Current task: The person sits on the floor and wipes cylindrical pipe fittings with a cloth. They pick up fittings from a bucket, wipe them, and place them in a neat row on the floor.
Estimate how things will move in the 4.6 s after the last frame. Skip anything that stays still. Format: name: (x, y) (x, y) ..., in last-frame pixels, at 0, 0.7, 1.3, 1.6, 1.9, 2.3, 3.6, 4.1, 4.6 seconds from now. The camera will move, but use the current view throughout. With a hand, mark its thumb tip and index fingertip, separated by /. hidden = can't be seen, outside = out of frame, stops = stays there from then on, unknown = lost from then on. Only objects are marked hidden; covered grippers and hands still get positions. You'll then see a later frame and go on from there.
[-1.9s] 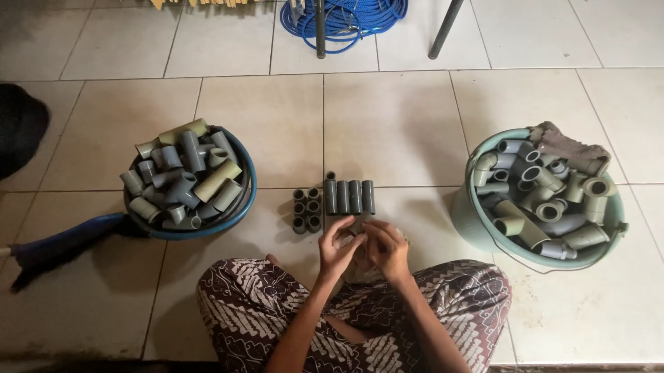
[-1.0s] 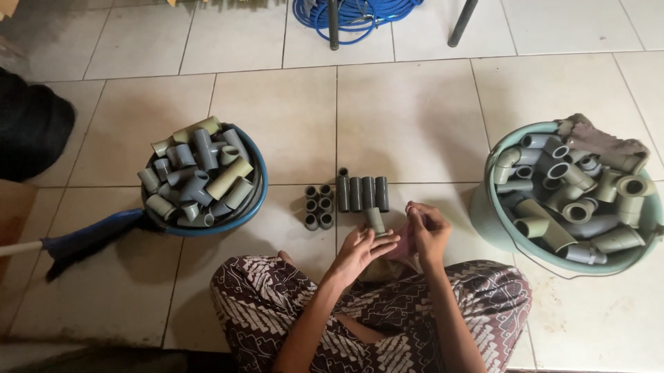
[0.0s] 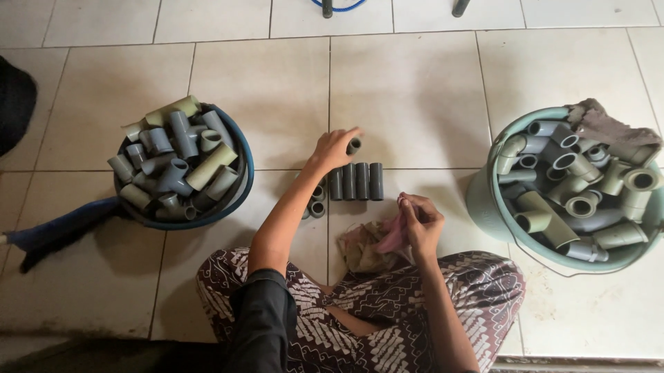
short grey-green pipe coupling: (353, 146) (345, 158) stops
short grey-green pipe coupling: (582, 204) (582, 204) (582, 204) (582, 204) (582, 204) (582, 204) (371, 207) (367, 204) (363, 207)
pink wiping cloth: (376, 243) (377, 243) (380, 243) (379, 243) (378, 243) (389, 239) (380, 246) (370, 246) (370, 247)
left hand: (351, 154)/(360, 138) (351, 145)/(357, 147) (333, 152)/(337, 148) (336, 148)/(339, 146) (351, 152)/(354, 145) (534, 190)/(532, 177) (383, 223)/(374, 201) (371, 213)/(371, 200) (375, 218)/(366, 191)
right hand: (402, 199)/(403, 196) (402, 199)/(403, 196) (405, 198)/(406, 194) (404, 199)/(405, 193) (402, 200)/(404, 195) (405, 198)/(405, 192) (380, 209)/(382, 201) (375, 211)/(374, 210) (381, 211)/(382, 207)

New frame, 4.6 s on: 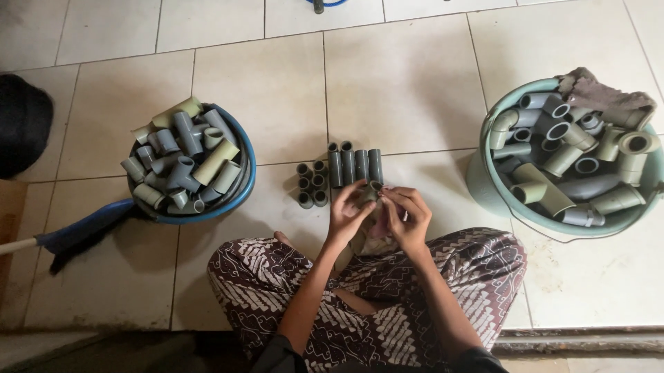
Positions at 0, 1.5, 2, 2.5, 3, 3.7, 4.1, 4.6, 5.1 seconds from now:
short grey-green pipe coupling: (367, 194) (374, 193) (394, 198) outside (500, 211) (381, 194) (363, 188) (360, 183) (355, 178)
pink wiping cloth: (376, 230) (394, 220) (446, 232) outside outside (441, 234) (420, 205) (408, 208) (404, 209)
left hand: (379, 203)/(369, 178) (368, 198)/(378, 189) (418, 220)/(415, 214) outside (512, 233)/(525, 222) (390, 202)/(388, 205) (378, 191)/(380, 193) (373, 193)/(375, 196) (357, 183)/(362, 178)
right hand: (383, 195)/(384, 191) (417, 196)/(415, 195) (477, 213)/(486, 204) outside outside (423, 222)/(431, 213) (429, 175)/(438, 163) (405, 197)/(409, 185) (407, 188)/(405, 187)

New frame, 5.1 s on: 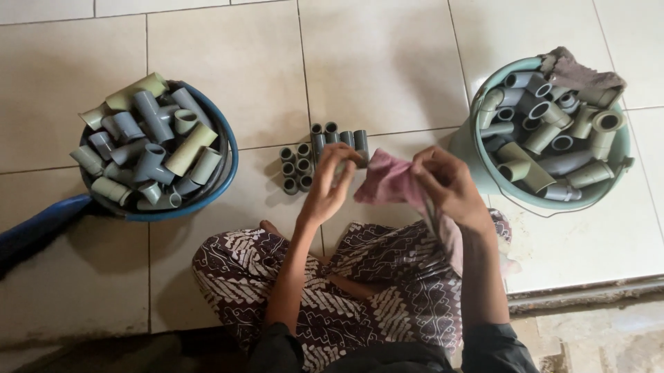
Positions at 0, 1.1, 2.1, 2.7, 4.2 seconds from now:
short grey-green pipe coupling: (354, 161) (384, 165) (368, 172) (364, 168) (360, 171)
pink wiping cloth: (407, 192) (451, 226) (458, 237) (456, 238) (411, 228)
left hand: (356, 165)/(361, 160) (383, 177)/(368, 158) (370, 178)/(374, 171) (373, 173)/(355, 154) (364, 173)/(356, 152)
right hand: (410, 170)/(407, 169) (386, 180)/(391, 180) (380, 184)/(375, 178) (373, 182)/(377, 175) (374, 191)/(363, 188)

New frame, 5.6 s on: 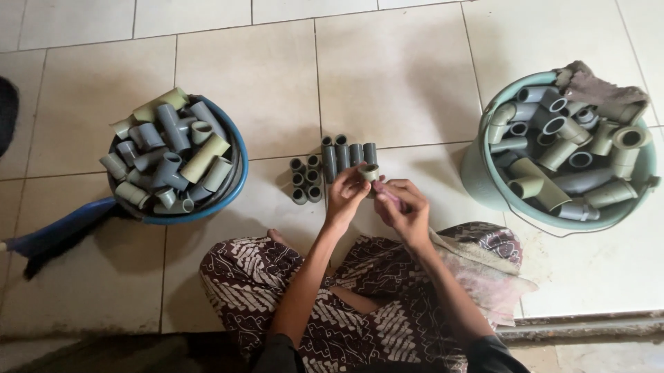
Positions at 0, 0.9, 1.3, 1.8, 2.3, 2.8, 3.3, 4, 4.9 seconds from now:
short grey-green pipe coupling: (369, 173) (373, 187) (371, 186) (374, 191) (379, 187) (372, 187) (365, 173) (370, 181) (374, 184)
left hand: (372, 182)/(362, 163) (386, 199)/(382, 175) (381, 188)/(375, 174) (386, 192)/(384, 180) (376, 189)/(376, 177) (376, 192)/(373, 177) (364, 182)/(362, 168) (381, 191)/(374, 174) (377, 192)/(367, 174)
right hand: (377, 194)/(379, 183) (393, 189)/(392, 187) (393, 189)/(389, 189) (390, 193)/(388, 190) (392, 191)/(389, 188) (394, 190)/(394, 187) (399, 182)/(397, 180) (386, 183)/(385, 183) (388, 191)/(383, 186)

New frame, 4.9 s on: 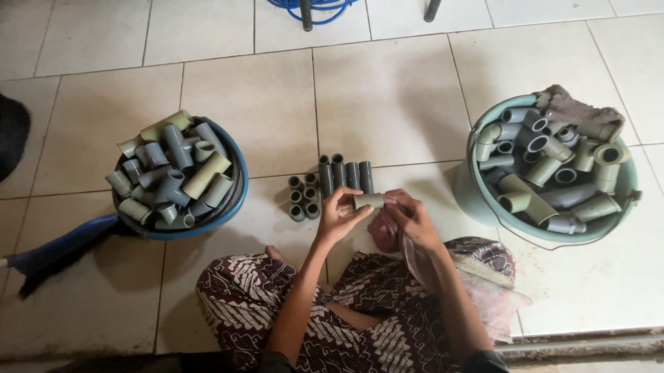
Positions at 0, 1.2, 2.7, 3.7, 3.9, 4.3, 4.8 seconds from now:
short grey-green pipe coupling: (368, 201) (363, 206) (364, 192) (376, 205) (363, 193) (357, 193) (357, 202)
left hand: (372, 208)/(362, 191) (368, 213)/(367, 197) (373, 203)/(366, 189) (381, 212)/(374, 196) (374, 203)/(365, 188) (362, 199)/(350, 181) (366, 206)/(353, 188)
right hand: (381, 207)/(377, 203) (378, 213)/(372, 208) (372, 208)/(373, 205) (385, 203)/(383, 201) (375, 209)/(375, 208) (378, 204)/(377, 204) (369, 212)/(369, 212)

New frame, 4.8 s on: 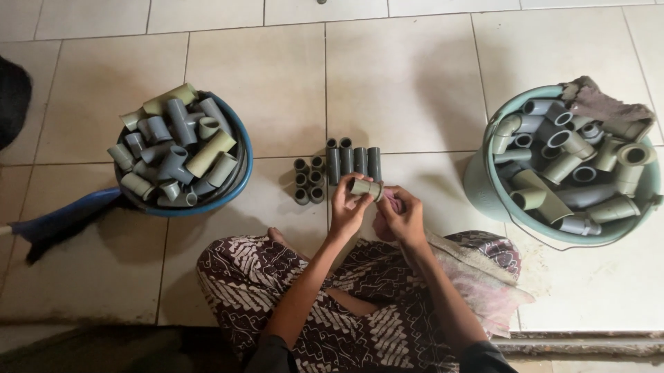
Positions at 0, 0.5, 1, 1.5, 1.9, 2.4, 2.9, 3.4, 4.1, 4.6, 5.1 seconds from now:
short grey-green pipe coupling: (365, 189) (354, 162) (358, 130) (358, 140) stops
pink wiping cloth: (456, 264) (449, 256) (458, 251) (458, 247) (457, 246) (458, 245) (459, 245) (468, 256) (470, 263) (466, 258) (477, 261)
olive green tee pipe fitting: (539, 196) (539, 196) (539, 196) (539, 196) (539, 196) (539, 196) (539, 196) (539, 196) (535, 197) (561, 167) (358, 184)
left hand: (374, 193)/(362, 174) (366, 170)/(346, 144) (362, 137)/(367, 123) (364, 127)/(367, 128) (359, 126)/(364, 127) (351, 135)/(352, 137) (347, 126)/(348, 130) (383, 131)/(387, 127) (529, 211)/(544, 184) (564, 184)/(580, 150) (366, 189)/(357, 171)
right hand: (377, 200)/(377, 200) (395, 195)/(390, 198) (397, 191)/(394, 196) (395, 192)/(393, 196) (393, 192)/(391, 195) (392, 192)/(391, 196) (395, 189)/(392, 192) (410, 179)/(404, 180) (443, 190)/(432, 184) (435, 184)/(426, 178) (402, 178)/(402, 187)

